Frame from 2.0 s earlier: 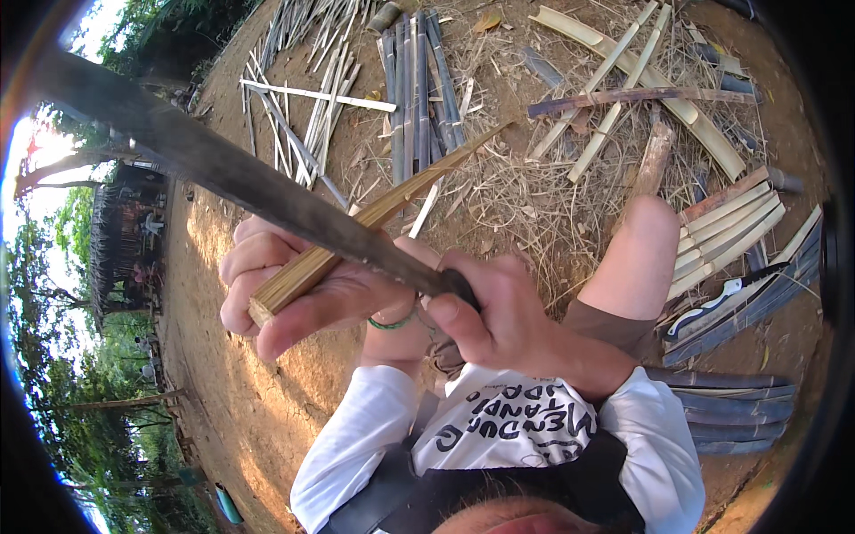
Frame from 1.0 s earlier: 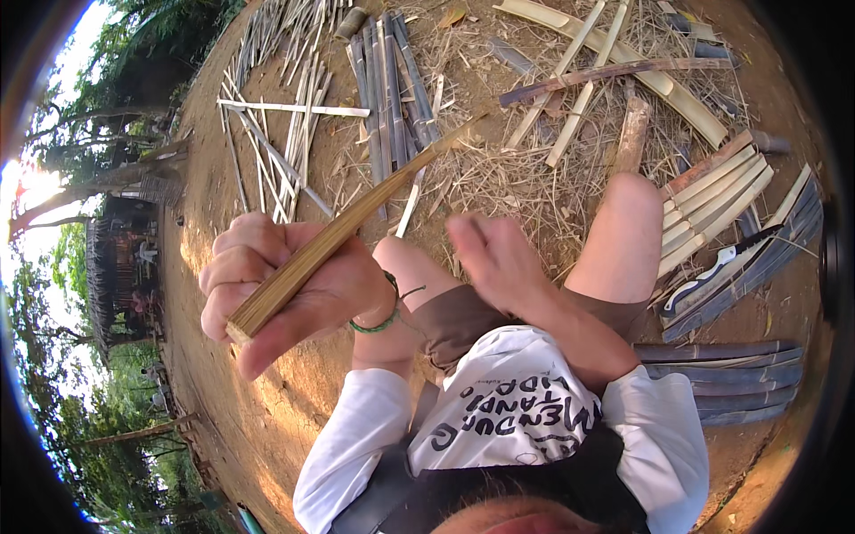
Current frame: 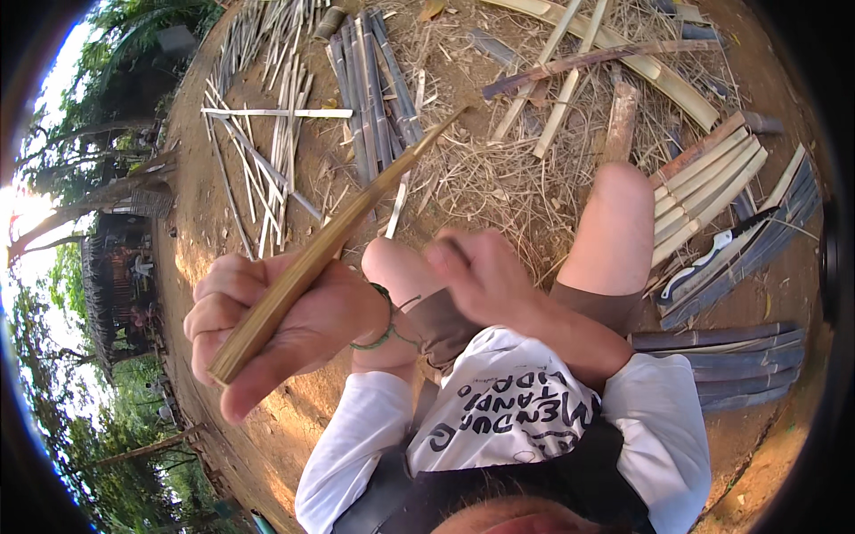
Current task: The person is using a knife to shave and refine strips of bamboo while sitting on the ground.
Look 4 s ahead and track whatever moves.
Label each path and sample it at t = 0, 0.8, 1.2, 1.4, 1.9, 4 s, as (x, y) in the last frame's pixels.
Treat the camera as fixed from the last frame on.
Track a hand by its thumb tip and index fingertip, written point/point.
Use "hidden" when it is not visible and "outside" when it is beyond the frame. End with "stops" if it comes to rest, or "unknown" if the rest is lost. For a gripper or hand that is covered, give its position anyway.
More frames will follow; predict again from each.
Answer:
long bamboo strip: (333, 236) (335, 191) (307, 171) (305, 165) (279, 136) (256, 136)
machete with wooden handle: (452, 248) (485, 177) (489, 166) (448, 192) (324, 147) (485, 169)
left hand: (243, 431)/(236, 324) (192, 397)/(199, 285) (156, 374)/(177, 271) (130, 338)/(163, 262) (91, 264)/(140, 200) (73, 167)/(86, 154)
right hand: (434, 245)/(446, 260) (470, 167)/(483, 205) (477, 159)/(489, 195) (437, 179)/(460, 212) (410, 181)/(432, 210) (485, 170)/(494, 199)

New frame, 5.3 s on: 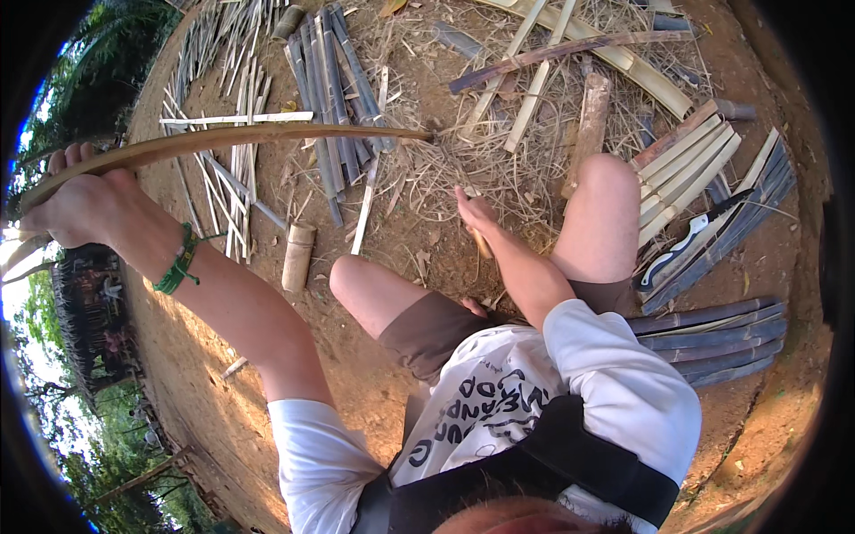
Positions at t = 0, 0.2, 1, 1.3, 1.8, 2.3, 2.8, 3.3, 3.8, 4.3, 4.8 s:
long bamboo strip: (214, 139) (211, 142) (218, 148) (225, 157) (226, 159) (247, 221) (242, 216) (251, 220) (227, 198) (250, 241) (227, 276)
machete with wooden handle: (460, 191) (436, 186) (406, 177) (439, 190) (456, 176) (425, 212) (424, 219) (405, 183) (459, 191) (299, 207) (268, 258)
right hand: (455, 185)/(464, 218) (430, 178)/(437, 216) (417, 187)/(434, 215) (431, 180)/(443, 213) (457, 181)/(459, 212) (412, 205)/(429, 239) (408, 215)/(429, 243) (426, 205)/(441, 233) (453, 194)/(462, 225) (372, 251)/(399, 264) (370, 292)/(401, 295)

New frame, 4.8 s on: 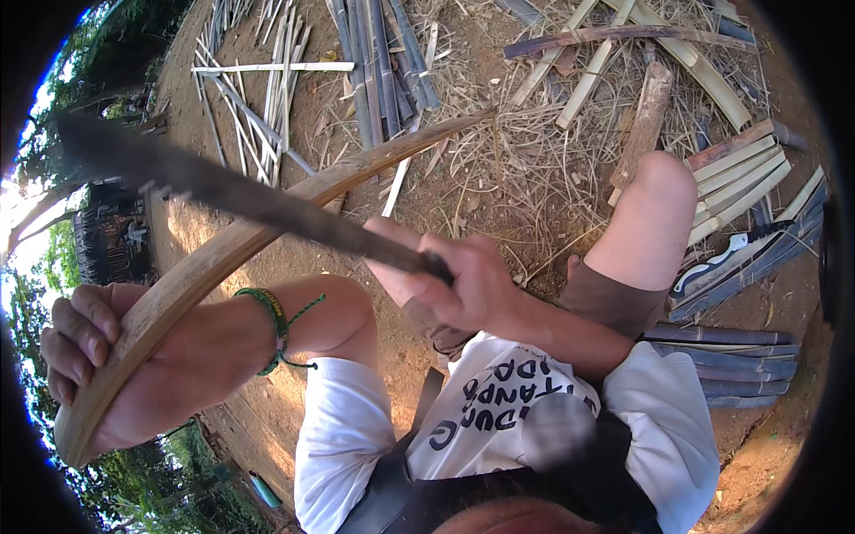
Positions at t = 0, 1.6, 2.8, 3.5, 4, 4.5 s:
long bamboo strip: (244, 236) (284, 177) (284, 135) (267, 135) (272, 131) (277, 125)
machete with wooden handle: (294, 216) (497, 188) (493, 140) (497, 176) (493, 188) (514, 150)
left hand: (74, 424)/(78, 389) (44, 363)/(62, 343) unknown
right hand: (407, 266)/(439, 270) (490, 176)/(500, 208) (501, 162)/(506, 198) (488, 165)/(495, 200) (487, 177)/(491, 212) (517, 155)/(520, 187)

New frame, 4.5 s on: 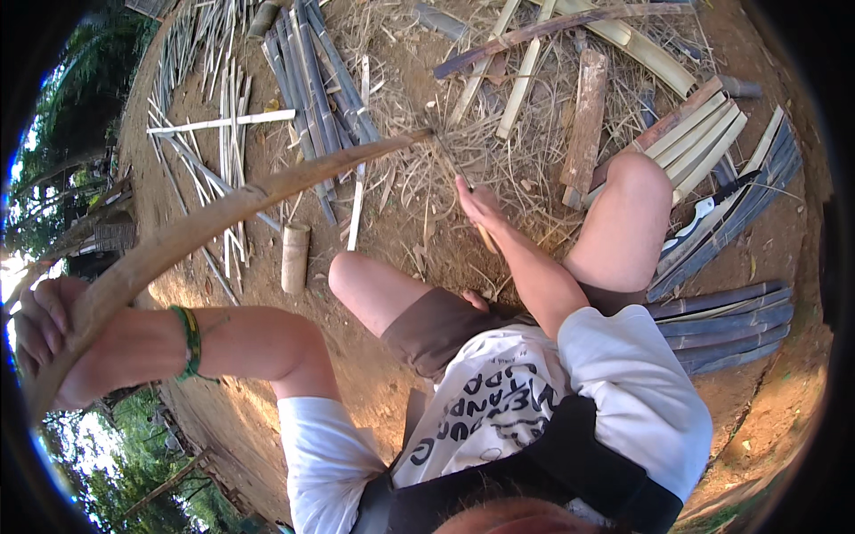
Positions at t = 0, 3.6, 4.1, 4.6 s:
machete with wooden handle: (454, 174) (417, 169) (423, 161) (400, 163)
right hand: (459, 178)/(468, 209) (429, 179)/(423, 209) (428, 171)/(426, 201) (417, 180)/(418, 211)

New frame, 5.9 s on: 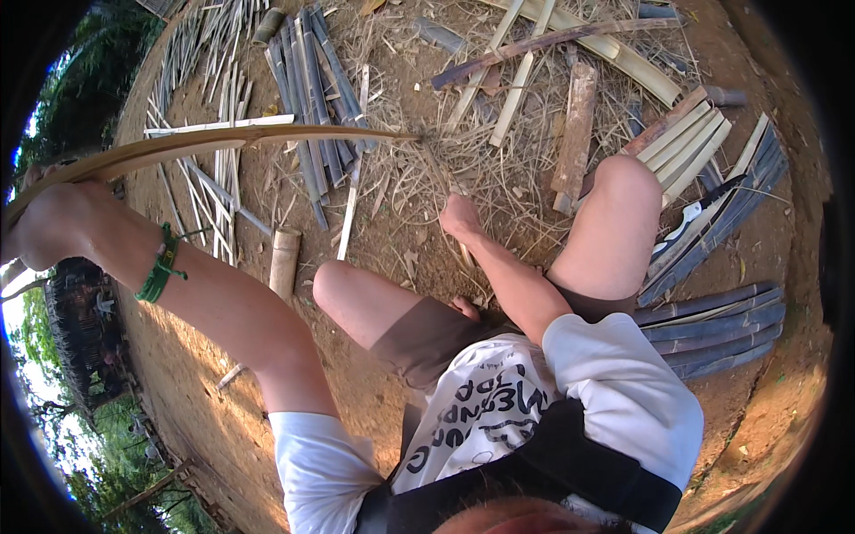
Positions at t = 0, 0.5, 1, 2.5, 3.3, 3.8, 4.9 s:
long bamboo strip: (207, 140) (198, 156) (221, 264) (235, 246) (164, 230) (194, 228) (181, 155)
machete with wooden handle: (442, 184) (443, 181) (449, 185) (460, 199) (433, 175) (422, 189) (409, 192)
right hand: (441, 209)/(445, 204) (454, 207)/(456, 203) (453, 207)/(463, 204) (456, 219)/(471, 226) (443, 192)/(440, 211) (433, 204)/(435, 230) (420, 199)/(415, 233)

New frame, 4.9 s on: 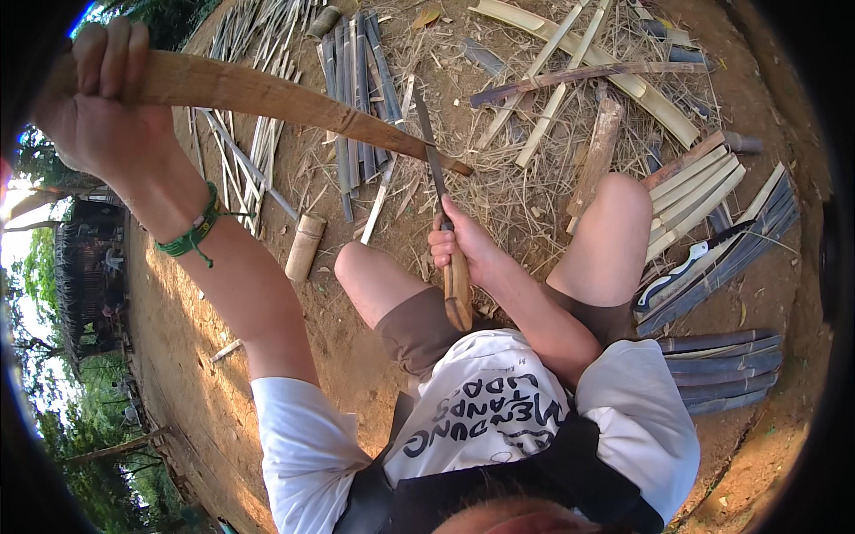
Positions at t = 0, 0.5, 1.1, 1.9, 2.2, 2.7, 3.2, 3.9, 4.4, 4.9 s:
long bamboo strip: (274, 97) (263, 84) (254, 76) (286, 29) (281, 81) (274, 99) (263, 114) (249, 275) (409, 47) outside
machete with wooden handle: (440, 187) (392, 169) (338, 173) (318, 129) (463, 161) (437, 187) (454, 177) (452, 157) (511, 26) outside
right hand: (448, 195)/(439, 223) (412, 186)/(403, 228) (355, 160)/(350, 223) (339, 89)/(309, 171) (466, 172)/(458, 202) (444, 195)/(441, 223) (443, 197)/(449, 211) (416, 159)/(435, 160) (474, 5)/(491, 17) (378, 59)/(418, 27)

